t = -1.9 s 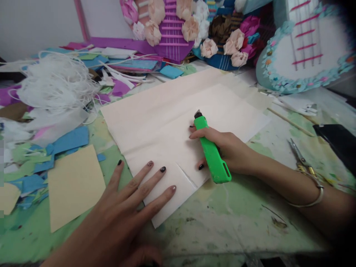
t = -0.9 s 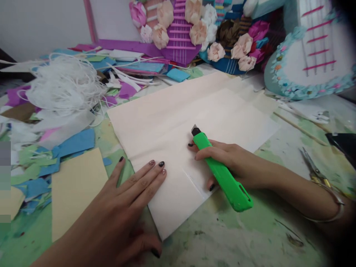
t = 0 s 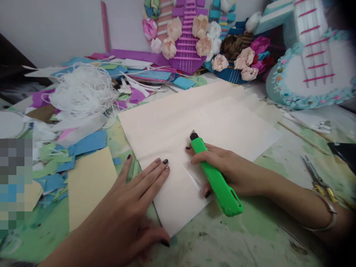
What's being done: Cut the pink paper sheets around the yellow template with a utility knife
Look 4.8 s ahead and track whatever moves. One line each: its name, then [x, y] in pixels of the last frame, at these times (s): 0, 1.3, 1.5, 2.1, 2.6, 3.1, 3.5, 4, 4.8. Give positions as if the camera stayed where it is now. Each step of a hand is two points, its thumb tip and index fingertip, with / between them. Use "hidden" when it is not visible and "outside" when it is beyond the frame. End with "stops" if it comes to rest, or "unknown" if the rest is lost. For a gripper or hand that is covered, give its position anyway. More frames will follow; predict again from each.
green utility knife: [215, 175] [217, 174] [219, 182] [226, 183] [226, 176] [226, 175] [225, 177] [223, 179] [212, 218]
large pale pink paper sheet: [196, 132] [201, 132] [203, 131] [209, 129] stops
small pink paper rectangle: [175, 196] [175, 192] [174, 191] [170, 171] [150, 135] [150, 131] [150, 127] [150, 123] [151, 124]
left hand: [168, 230]/[173, 172] [165, 236]/[175, 188] [161, 224]/[172, 199] [145, 175]/[158, 172] [136, 139]/[140, 136] [144, 134]/[130, 118] [145, 130]/[122, 114] [147, 132]/[132, 112] [153, 135]/[140, 107]
right hand: [203, 199]/[191, 166] [206, 196]/[194, 165] [207, 203]/[195, 171] [208, 197]/[201, 167] [208, 183]/[203, 158] [207, 182]/[201, 157] [207, 185]/[200, 162] [206, 184]/[200, 163] [201, 225]/[191, 220]

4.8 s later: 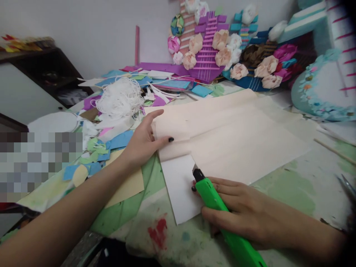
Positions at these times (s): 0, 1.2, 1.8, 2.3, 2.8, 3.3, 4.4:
small pink paper rectangle: [171, 128] hidden [174, 134] [174, 133] [174, 133] [175, 134] [177, 134]
right hand: [214, 225]/[205, 220] [215, 229]/[204, 223] [216, 234]/[205, 227] stops

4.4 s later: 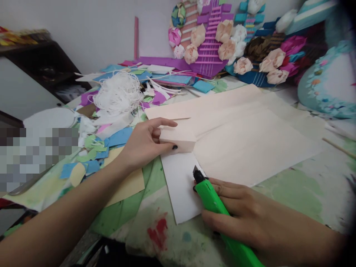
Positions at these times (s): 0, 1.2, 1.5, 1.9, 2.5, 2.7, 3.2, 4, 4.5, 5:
green utility knife: [224, 221] [223, 220] [224, 220] [224, 220] [225, 221] [226, 221] [242, 183] [253, 161] [259, 152] [250, 171]
large pale pink paper sheet: [231, 132] [229, 132] [230, 132] [230, 132] [229, 132] [229, 132] [229, 133] [232, 126] [231, 121] [233, 122]
small pink paper rectangle: [178, 131] [177, 132] [176, 132] [176, 132] [173, 131] [172, 130] [175, 133] [183, 126] [187, 120] [183, 119]
white cutting board: [182, 188] [182, 188] [182, 188] [182, 188] [182, 188] [182, 188] [182, 188] [182, 188] [182, 188] [195, 178]
left hand: [177, 148]/[177, 127] [181, 147]/[176, 122] [181, 142]/[176, 122] [182, 140]/[175, 119] [179, 135]/[175, 123] [178, 135]/[174, 127] [178, 137]/[176, 128] [188, 134]/[184, 119] [190, 125]/[186, 108] [177, 135]/[169, 106]
right hand: [219, 236]/[207, 231] [220, 235]/[206, 228] [220, 234]/[206, 229] [219, 234]/[207, 229] [218, 234]/[208, 229] [219, 232]/[206, 225] [224, 186]/[217, 164] [237, 167]/[231, 150] [244, 160]/[239, 143] [234, 184]/[226, 155]

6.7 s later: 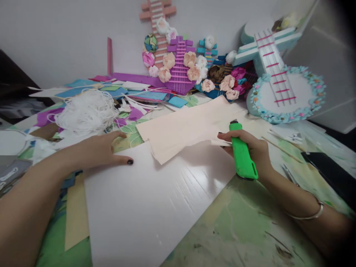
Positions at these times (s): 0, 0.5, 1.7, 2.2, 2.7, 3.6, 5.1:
green utility knife: [242, 151] [249, 149] [228, 170] [226, 171] [224, 172] [216, 185] [216, 189]
large pale pink paper sheet: [197, 129] [199, 133] [197, 137] [200, 137] [202, 132] [193, 141] [197, 142]
white cutting board: [151, 202] [140, 204] [146, 205] [150, 207] [148, 215] stops
left hand: [132, 155]/[125, 135] [122, 163]/[120, 136] [129, 158]/[121, 135] [131, 151]/[127, 138] [153, 121]/[150, 116] unknown
right hand: [224, 147]/[224, 139] [225, 145]/[228, 136] [220, 171]/[210, 161] [219, 172]/[211, 164] [215, 173]/[209, 165] [204, 188]/[196, 175] [204, 192]/[196, 182]

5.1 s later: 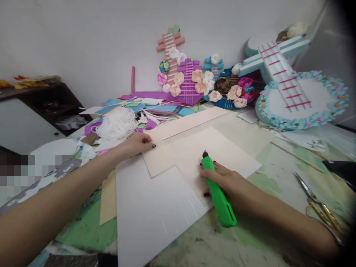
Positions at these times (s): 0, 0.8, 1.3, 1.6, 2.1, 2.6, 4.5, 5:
green utility knife: [218, 191] [218, 191] [217, 192] [218, 192] [217, 191] [217, 191] [228, 188] [227, 168]
yellow card template: [108, 199] [108, 199] [108, 199] [107, 196] [108, 201] [106, 196] [113, 176] [196, 161]
left hand: [156, 146]/[154, 144] [153, 146]/[152, 143] [116, 171]/[112, 170] [109, 206]/[112, 182] [96, 221]/[119, 198] [92, 219]/[122, 208] [87, 144]/[102, 144] [183, 146]/[181, 146]
right hand: [206, 192]/[200, 183] [207, 192]/[200, 182] [207, 192]/[199, 182] [210, 192]/[198, 181] [207, 192]/[199, 182] [208, 192]/[199, 184] [209, 186]/[203, 172] [208, 166]/[209, 157]

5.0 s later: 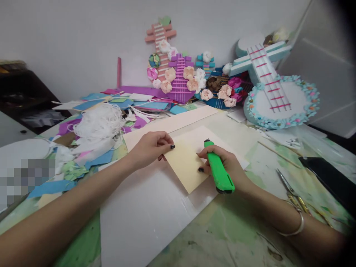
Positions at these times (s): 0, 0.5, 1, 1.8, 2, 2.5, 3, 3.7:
green utility knife: [219, 168] [217, 177] [220, 183] stops
yellow card template: [188, 163] [188, 172] [190, 177] [192, 178] stops
left hand: [175, 146]/[173, 147] [166, 157]/[172, 158] [169, 159]/[171, 158] [172, 165]/[173, 159] [173, 165]/[173, 159] stops
right hand: [200, 167]/[200, 157] [201, 176]/[198, 164] [205, 181]/[200, 169] [207, 183]/[200, 170] stops

